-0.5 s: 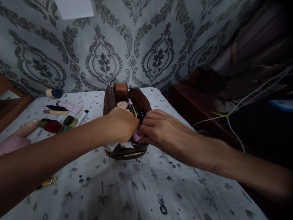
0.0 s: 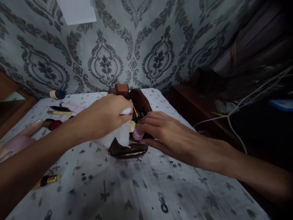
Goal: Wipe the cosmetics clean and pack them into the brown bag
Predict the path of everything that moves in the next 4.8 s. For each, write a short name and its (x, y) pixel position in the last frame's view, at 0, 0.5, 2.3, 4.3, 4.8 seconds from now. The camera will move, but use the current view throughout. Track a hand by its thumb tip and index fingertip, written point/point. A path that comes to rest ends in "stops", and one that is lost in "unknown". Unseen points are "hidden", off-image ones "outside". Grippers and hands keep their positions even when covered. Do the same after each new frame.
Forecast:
pink cartoon bear tube: (138, 133) hidden (126, 140) stops
white wipe cloth: (117, 133) (74, 169) (118, 124) hidden hidden
gold tube with white cap: hidden hidden (147, 74) (143, 114) (135, 127)
left hand: (128, 115)/(127, 119) (86, 156)/(87, 157) (134, 107)/(135, 102) unknown

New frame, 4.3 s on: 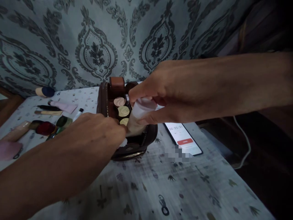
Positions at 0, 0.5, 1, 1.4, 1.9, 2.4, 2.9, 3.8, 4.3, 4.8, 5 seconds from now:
white wipe cloth: hidden hidden (115, 140) (90, 131) (90, 133) (106, 139) (119, 137) (103, 151) (92, 160) (118, 134) (118, 133)
gold tube with white cap: (139, 116) (131, 130) (131, 141) (129, 137) (130, 138) (130, 138) (130, 138) (130, 133) (123, 133) stops
right hand: (140, 120)/(150, 114) (131, 135)/(134, 132) (136, 145)/(135, 139) (135, 140)/(130, 133) (112, 145)/(115, 138) (113, 143)/(113, 135) (118, 147)/(111, 135) (131, 140)/(134, 136) (125, 142)/(128, 138) (134, 135)/(123, 135) (129, 126)/(123, 130)

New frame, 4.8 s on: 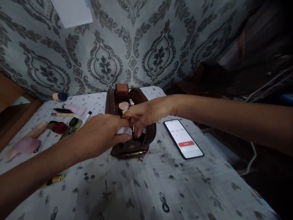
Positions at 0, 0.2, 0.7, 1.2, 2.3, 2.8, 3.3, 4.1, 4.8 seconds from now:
white wipe cloth: (123, 131) (122, 131) (122, 132) (118, 131) (33, 188) outside (20, 192) (54, 185) (42, 200)
small gold and black bottle: (53, 180) (53, 180) (53, 180) (53, 180) (53, 180) (53, 180) (53, 180) (55, 184) (58, 190)
left hand: (128, 134)/(129, 130) (127, 134)/(129, 130) (127, 135)/(127, 130) (128, 134)/(130, 128) (41, 160)/(48, 161) outside/(7, 158) (37, 164)/(43, 156) (57, 179)/(62, 173) (62, 163)/(71, 174)
right hand: (136, 133)/(127, 133) (132, 125)/(127, 129) (135, 134)/(129, 131) (135, 133)/(128, 129) unknown

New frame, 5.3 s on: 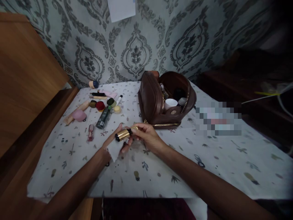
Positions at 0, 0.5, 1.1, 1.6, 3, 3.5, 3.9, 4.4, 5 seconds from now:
white wipe cloth: (114, 149) (123, 146) (123, 142) (116, 147) (115, 144) (115, 146) (115, 147) (117, 144) (118, 141)
small gold and black bottle: (126, 133) (128, 132) (128, 133) (127, 141) (127, 136) (125, 135) (126, 137) (123, 141) (121, 143)
left hand: (124, 123)/(131, 134) (129, 129)/(128, 127) (122, 132)/(124, 122) (121, 126)/(119, 135) (121, 128)/(118, 134) (123, 130)/(123, 132) (124, 132)/(124, 133) (126, 135)/(126, 140) (122, 136)/(122, 136)
right hand: (130, 130)/(129, 132) (131, 129)/(129, 128) (128, 133)/(130, 138) (126, 144)/(124, 137) (126, 137)/(127, 134) (128, 132)/(128, 134) (129, 130)/(130, 139) (127, 138)/(130, 142) (127, 139)/(128, 144)

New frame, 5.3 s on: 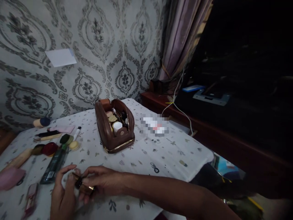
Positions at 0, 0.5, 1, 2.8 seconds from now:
white wipe cloth: (69, 182) (77, 179) (81, 179) hidden
small gold and black bottle: (83, 185) (81, 171) (85, 172) (123, 118)
left hand: (73, 170)/(73, 168) (87, 173)/(86, 163) (93, 181)/(88, 161) unknown
right hand: (83, 181)/(82, 183) (81, 175)/(83, 171) (79, 174)/(88, 172) (127, 113)/(130, 116)

